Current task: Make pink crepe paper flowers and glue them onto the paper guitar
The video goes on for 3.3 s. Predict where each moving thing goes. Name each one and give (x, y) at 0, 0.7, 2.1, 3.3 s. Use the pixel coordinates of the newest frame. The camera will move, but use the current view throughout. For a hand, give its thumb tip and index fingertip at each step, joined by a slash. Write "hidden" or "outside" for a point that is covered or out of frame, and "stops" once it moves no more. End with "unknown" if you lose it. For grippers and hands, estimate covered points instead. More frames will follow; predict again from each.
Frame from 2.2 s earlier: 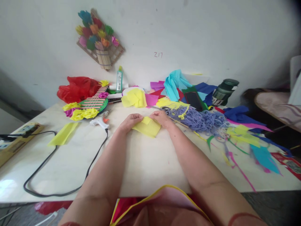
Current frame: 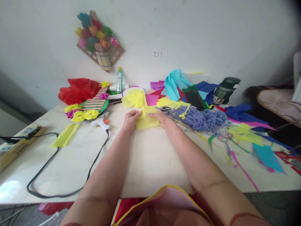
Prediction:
folded yellow crepe paper piece: (147, 118) (145, 122) (145, 121) (144, 124)
right hand: (146, 115)/(146, 111) (144, 122)/(144, 116) (147, 114)/(146, 114) (150, 118)/(143, 116)

